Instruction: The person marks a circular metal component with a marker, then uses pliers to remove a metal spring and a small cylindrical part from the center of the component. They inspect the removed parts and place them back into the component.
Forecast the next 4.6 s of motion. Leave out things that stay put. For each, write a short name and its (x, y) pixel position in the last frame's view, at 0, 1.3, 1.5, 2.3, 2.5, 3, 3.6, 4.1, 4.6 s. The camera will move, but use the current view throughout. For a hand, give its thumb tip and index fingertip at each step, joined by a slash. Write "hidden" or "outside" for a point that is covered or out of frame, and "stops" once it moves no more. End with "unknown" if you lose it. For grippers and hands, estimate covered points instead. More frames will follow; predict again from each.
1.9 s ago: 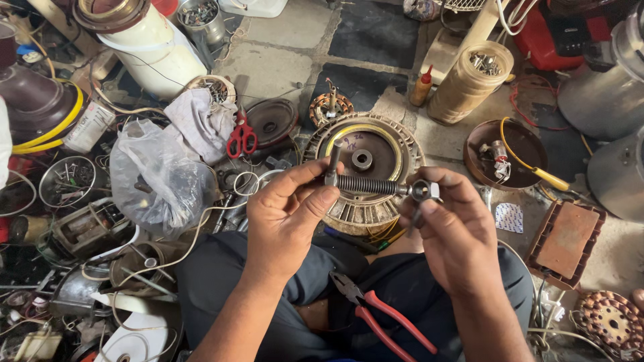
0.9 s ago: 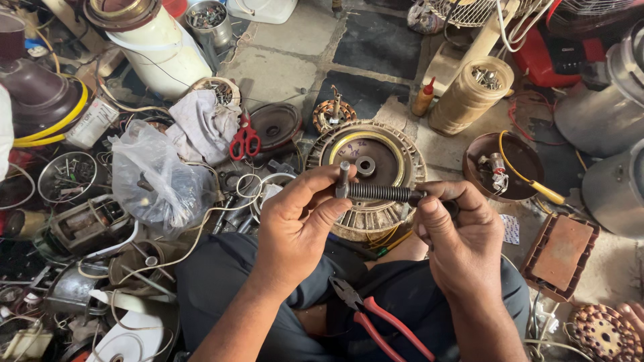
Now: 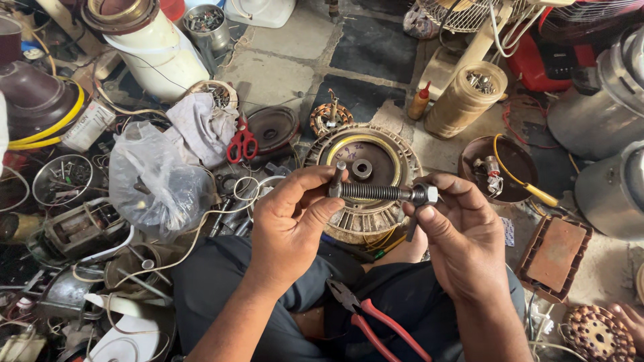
threaded metal puller bolt with handles: (379, 192) (368, 204) (363, 202) (354, 199) (356, 201) (353, 200) (354, 196) (351, 195) (355, 208)
left hand: (340, 200)/(336, 175) (340, 209)/(338, 184) (335, 207)/(335, 184) (326, 203)/(324, 182) (330, 207)/(329, 184) (326, 205)/(326, 183) (323, 202)/(323, 180) (325, 202)/(325, 179) (327, 212)/(328, 189)
right hand: (424, 211)/(432, 181) (417, 196)/(396, 199) (400, 220)/(396, 200) (581, 207)/(520, 226) (444, 223)/(435, 224) (420, 237)/(414, 233) (412, 232)/(424, 212) (406, 254)/(400, 251) (465, 260)/(445, 254)

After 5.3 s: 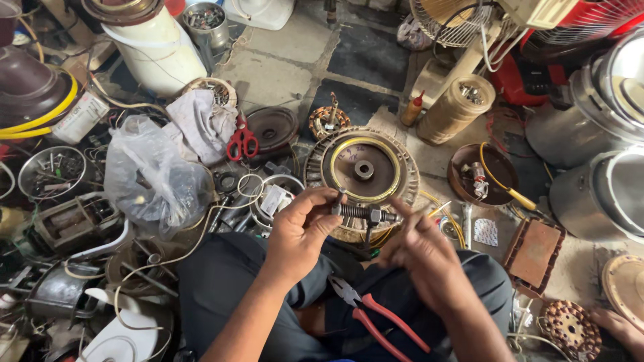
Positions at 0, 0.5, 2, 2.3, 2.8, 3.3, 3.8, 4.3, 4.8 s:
threaded metal puller bolt with handles: (360, 212) (351, 212) (355, 206) (343, 179) (369, 155) (370, 156) (367, 154) (367, 153) (374, 158)
left hand: (338, 217)/(338, 197) (330, 214)/(331, 197) (329, 207)/(329, 189) (324, 183)/(321, 165) (365, 156)/(372, 142) (370, 161)/(375, 149) (366, 159)/(368, 145) (369, 159)/(365, 150) (377, 164)/(374, 156)
right hand: (419, 231)/(401, 223) (454, 244)/(424, 249) (417, 225)/(391, 225) (561, 211)/(509, 204) (465, 193)/(477, 182) (461, 186)/(467, 177) (462, 184)/(466, 178) stops

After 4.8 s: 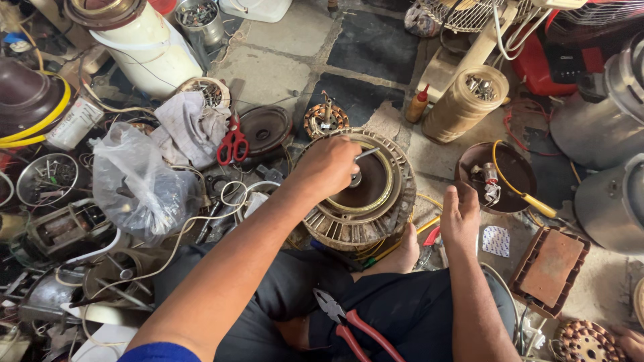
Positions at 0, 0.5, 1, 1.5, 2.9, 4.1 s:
left hand: (358, 168)/(355, 160) (358, 166)/(365, 157) (352, 167)/(357, 153) (349, 162)/(362, 143) (322, 174)/(319, 158) (326, 191)/(325, 184)
right hand: (452, 188)/(459, 183) (450, 189)/(456, 184) (446, 191)/(453, 185) (441, 191)/(450, 184) (338, 188)/(356, 160) (341, 187)/(362, 167)

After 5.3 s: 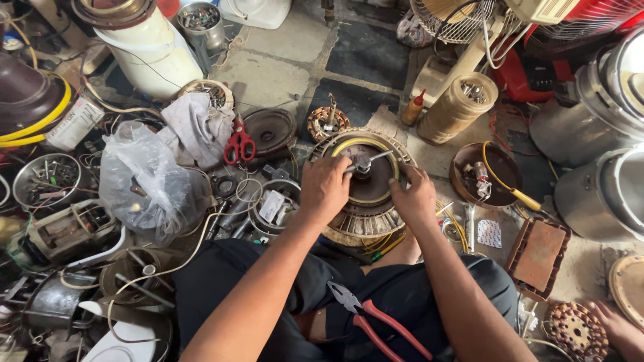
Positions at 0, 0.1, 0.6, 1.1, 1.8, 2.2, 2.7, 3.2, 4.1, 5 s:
red-handled pliers: (369, 316) (369, 316) (369, 316) (386, 297) (419, 161) (419, 154) (402, 180) (417, 166) (449, 200) (442, 218)
left hand: (350, 173)/(347, 164) (353, 180)/(348, 173) (354, 177)/(348, 161) (347, 169)/(346, 163) (343, 170)/(344, 163) (346, 169)/(346, 161) (342, 169)/(342, 152) (349, 183)/(341, 153) (363, 185)/(355, 161) (361, 183)/(353, 159)
right hand: (392, 180)/(402, 161) (392, 183)/(402, 164) (395, 241)/(396, 227) (385, 323)/(384, 276) (409, 186)/(431, 138) (409, 181)/(432, 136) (401, 191)/(413, 148) (402, 191)/(430, 143) (424, 218)/(462, 182) (425, 231)/(442, 205)

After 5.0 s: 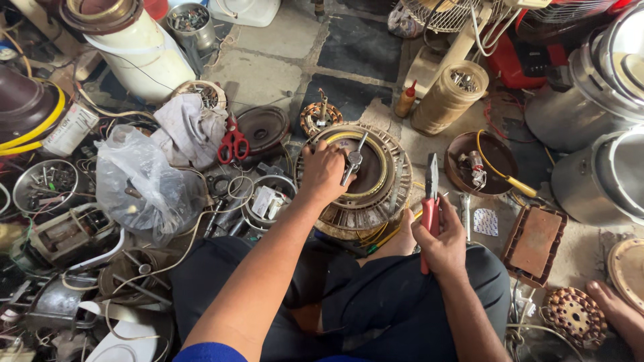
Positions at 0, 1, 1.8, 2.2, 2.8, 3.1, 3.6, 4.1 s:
red-handled pliers: (431, 208) (423, 209) (413, 184) (416, 147) (400, 144) (403, 164) (403, 173) (420, 244)
left hand: (353, 178)/(344, 155) (350, 182)/(345, 155) (357, 188)/(339, 159) (350, 185)/(339, 177) (352, 186)/(338, 167) (345, 176)/(338, 168) (342, 166)/(331, 158) (340, 160)/(330, 156)
right hand: (416, 222)/(431, 196) (410, 225)/(430, 193) (403, 206)/(427, 168) (402, 165)/(418, 153) (396, 161)/(408, 139) (398, 183)/(411, 162) (398, 190)/(414, 173) (401, 257)/(403, 244)

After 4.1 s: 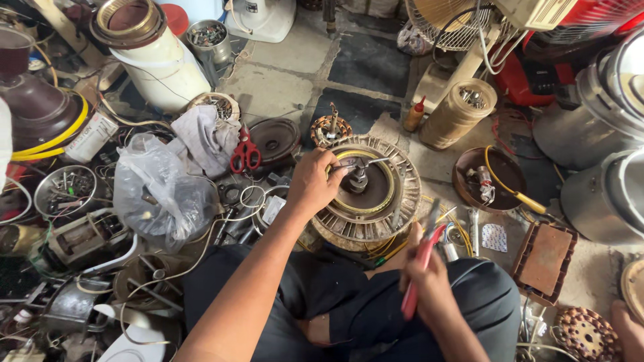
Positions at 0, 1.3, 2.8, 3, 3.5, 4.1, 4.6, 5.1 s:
threaded metal puller bolt with handles: (359, 169) (358, 172) (361, 172) (363, 172) (363, 174) (359, 171) (358, 173) (347, 175)
red-handled pliers: (424, 253) (341, 332) stops
left hand: (345, 170)/(335, 166) (339, 182)/(333, 167) (355, 169)/(360, 160) (357, 170)/(362, 161) (357, 171)/(362, 162) (365, 180)/(361, 162) stops
right hand: (405, 266)/(407, 254) (352, 198)/(367, 183) (357, 198)/(368, 177) (357, 198)/(370, 182) (360, 194)/(374, 183) (393, 222)/(409, 202) (447, 214)/(443, 218) (444, 139)/(444, 133)

